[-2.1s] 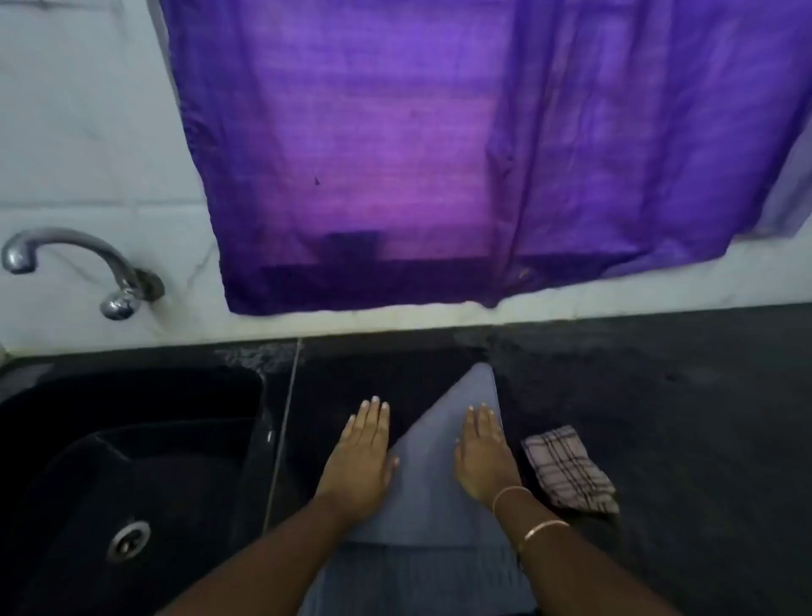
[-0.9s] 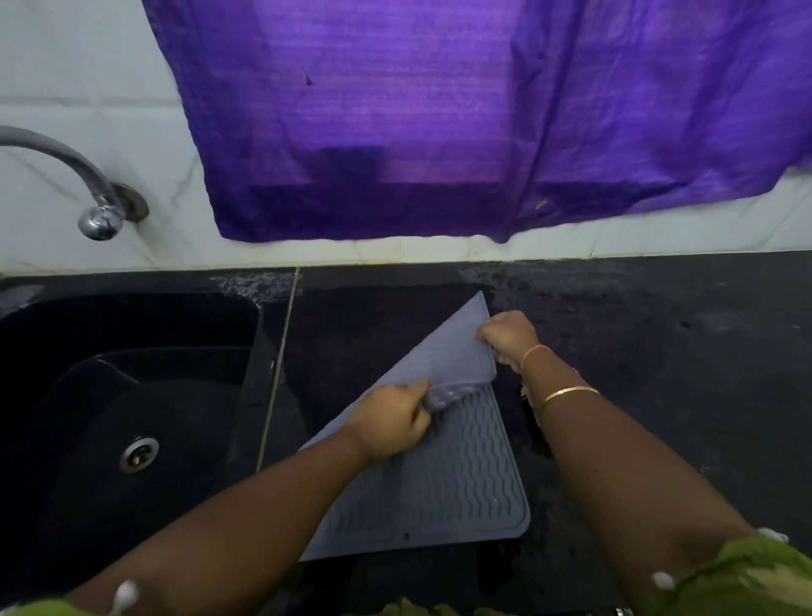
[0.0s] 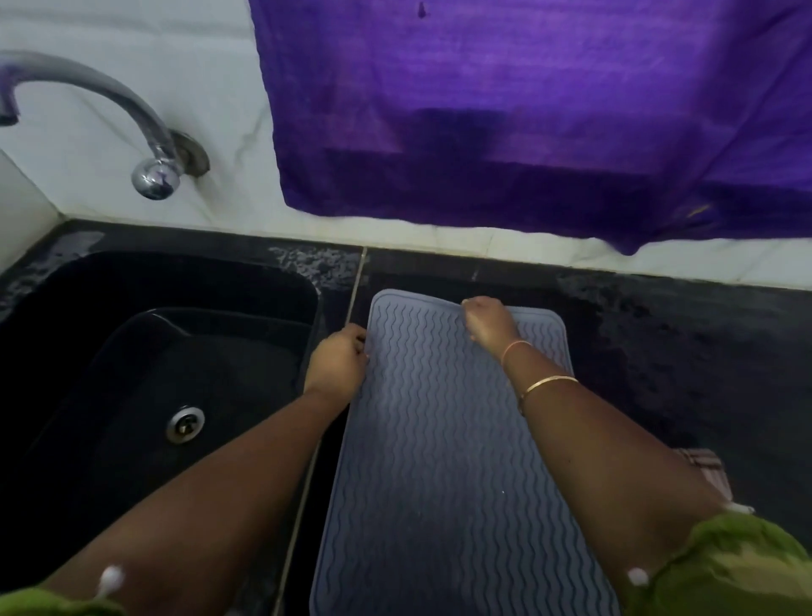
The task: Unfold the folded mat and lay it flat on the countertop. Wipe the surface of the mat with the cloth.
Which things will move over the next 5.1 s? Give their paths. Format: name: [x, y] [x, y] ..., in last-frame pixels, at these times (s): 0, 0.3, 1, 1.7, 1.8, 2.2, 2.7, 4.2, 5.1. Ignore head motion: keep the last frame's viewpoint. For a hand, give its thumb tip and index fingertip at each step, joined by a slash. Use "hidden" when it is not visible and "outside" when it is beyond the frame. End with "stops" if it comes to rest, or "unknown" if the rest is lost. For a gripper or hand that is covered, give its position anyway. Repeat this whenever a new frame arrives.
checkered cloth: [704, 472] [704, 472] [704, 504] [550, 356] [511, 336] [400, 325] [458, 291] [431, 291] [387, 315]
left hand: [359, 352]/[363, 340] [361, 352]/[370, 337] [376, 408]/[383, 385] [365, 409]/[371, 374] [360, 422]/[365, 368] [352, 453]/[370, 372] [354, 452]/[365, 363] [354, 452]/[370, 361] [354, 449]/[325, 378]
right hand: [465, 302]/[456, 312] [475, 324]/[480, 295] [633, 466]/[642, 457] [563, 362]/[562, 321] [525, 337]/[523, 293] [383, 361]/[392, 318] [455, 310]/[466, 283] [427, 307]/[424, 279] [396, 325]/[378, 308]

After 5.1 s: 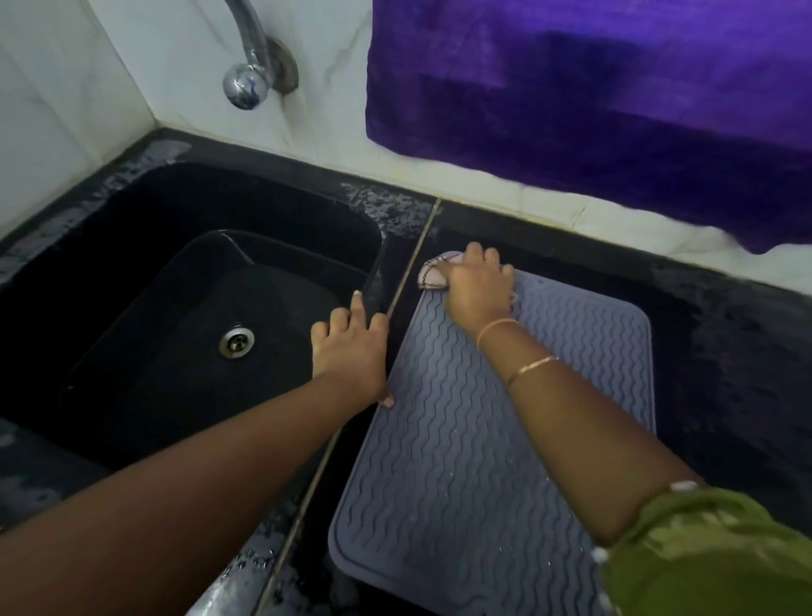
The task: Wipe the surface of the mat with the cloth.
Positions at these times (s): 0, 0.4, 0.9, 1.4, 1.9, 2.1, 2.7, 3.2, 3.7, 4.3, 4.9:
checkered cloth: [450, 272] [437, 313] [426, 340] [433, 299] [435, 291] [414, 367] [420, 353] [389, 413] [386, 434] stops
left hand: [393, 399]/[377, 321] [393, 396]/[359, 317] [393, 393]/[353, 320] [395, 390]/[357, 319] [396, 387]/[352, 326] [389, 377]/[349, 326] [369, 477]/[313, 384] [369, 475]/[295, 388] [368, 476]/[300, 386] [351, 512]/[293, 413] [356, 509]/[362, 410]
right hand: [458, 283]/[442, 263] [446, 333]/[434, 304] [429, 378]/[418, 349] [435, 319]/[425, 288] [446, 303]/[432, 278] [411, 397]/[407, 361] [435, 369]/[416, 340] [405, 433]/[393, 402] [397, 457]/[376, 424] [406, 438]/[389, 399] [403, 449]/[385, 411]

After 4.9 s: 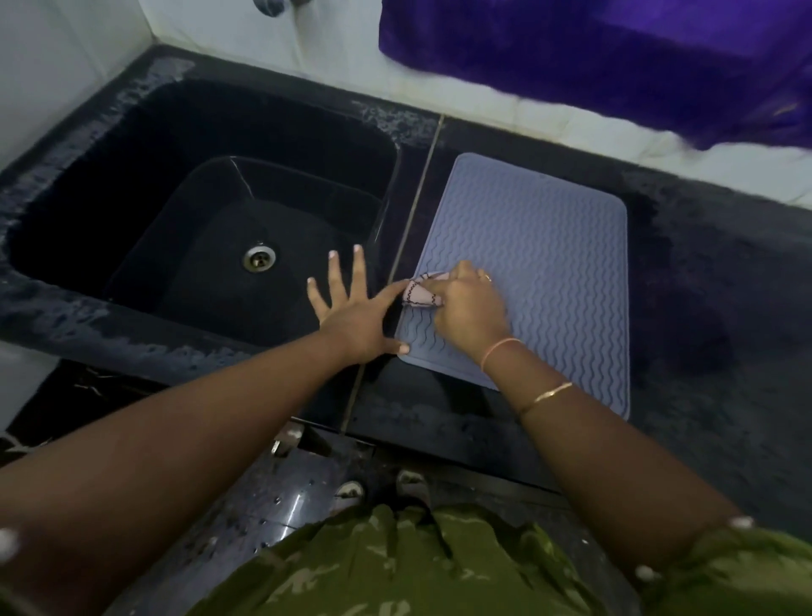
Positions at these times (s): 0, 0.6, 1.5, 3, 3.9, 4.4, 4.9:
checkered cloth: [430, 290] [419, 328] [428, 333] [462, 240] [471, 223] [484, 158] [507, 158]
left hand: [409, 348]/[406, 276] [389, 350]/[425, 270] [403, 326]/[422, 276] [407, 329]/[437, 247] [413, 291]/[438, 239] [427, 277]/[440, 236] [429, 280]/[444, 235]
right hand: [442, 303]/[423, 277] [427, 348]/[410, 317] [438, 358]/[421, 325] [466, 258]/[461, 234] [477, 245]/[470, 224] [493, 171]/[488, 148] [517, 170]/[517, 149]

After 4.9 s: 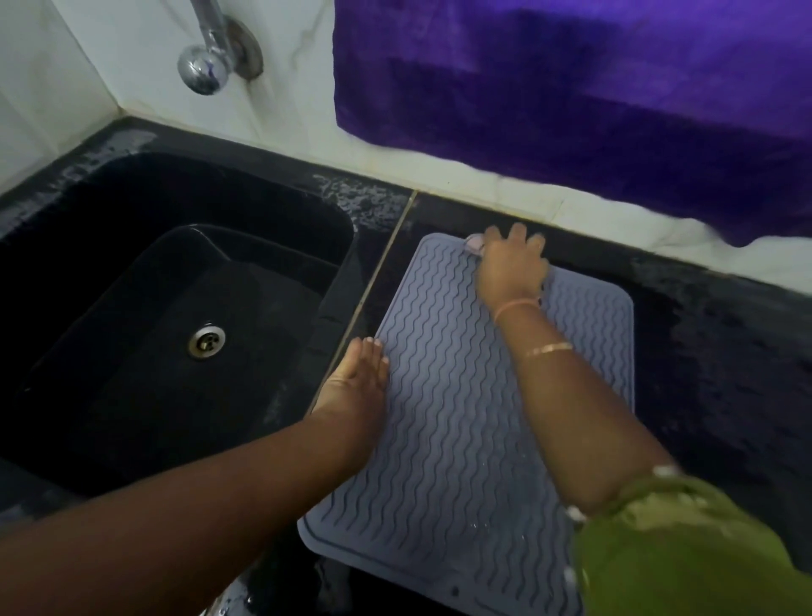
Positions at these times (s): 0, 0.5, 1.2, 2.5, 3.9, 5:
checkered cloth: [482, 246] [459, 325] [434, 403] [392, 417] [414, 385] [494, 407]
left hand: [363, 408]/[389, 349] [373, 407]/[392, 346] [340, 423]/[386, 342] [322, 469]/[384, 348] [339, 439]/[389, 353] [387, 447]/[424, 323]
right hand: [494, 262]/[496, 236] [466, 348]/[468, 317] [450, 447]/[437, 403] [406, 452]/[401, 408] [422, 414]/[415, 373] [493, 405]/[472, 395]

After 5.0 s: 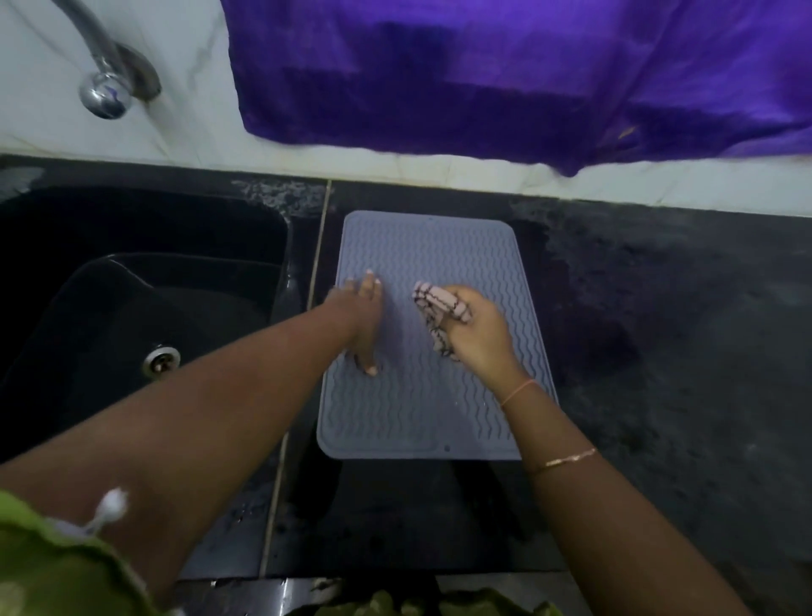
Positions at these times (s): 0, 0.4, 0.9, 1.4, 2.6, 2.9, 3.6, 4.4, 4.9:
checkered cloth: [440, 312] [401, 285] [406, 219] [401, 220] [403, 356] [398, 296] [403, 338] [400, 388] [409, 314]
left hand: [370, 375]/[372, 277] [372, 375]/[383, 291] [370, 373]/[378, 283] [371, 375]/[378, 283] [377, 372]/[373, 282] [380, 372]/[377, 287] [377, 396]/[369, 307] stops
right hand: [439, 313]/[424, 306] [408, 295]/[399, 271] [421, 229]/[406, 213] [416, 223]/[405, 208] [423, 379]/[408, 352] [416, 295]/[402, 278] [424, 338]/[409, 316] [416, 419]/[405, 379] [422, 322]/[413, 296]

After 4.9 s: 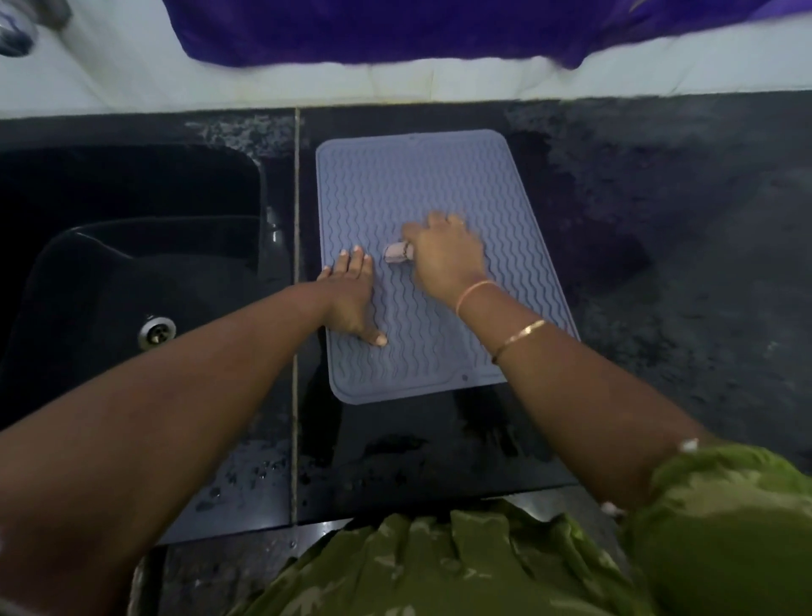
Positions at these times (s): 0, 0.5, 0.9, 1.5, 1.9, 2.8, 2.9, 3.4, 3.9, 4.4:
checkered cloth: [406, 253] [418, 342] [471, 304] [449, 232] [447, 203] [449, 180] [439, 155] [451, 239] [425, 179] [426, 236]
left hand: [387, 344]/[365, 251] [387, 343]/[365, 252] [387, 350]/[366, 255] [406, 300]/[379, 218] [403, 305]/[383, 208] stops
right hand: [421, 259]/[408, 232] [434, 347]/[418, 317] [455, 292]/[458, 279] [402, 242]/[438, 205] [415, 216]/[409, 172] [421, 186]/[404, 159] [420, 167]/[400, 141] [436, 290]/[424, 279] [418, 202]/[416, 162] [440, 243]/[425, 226]

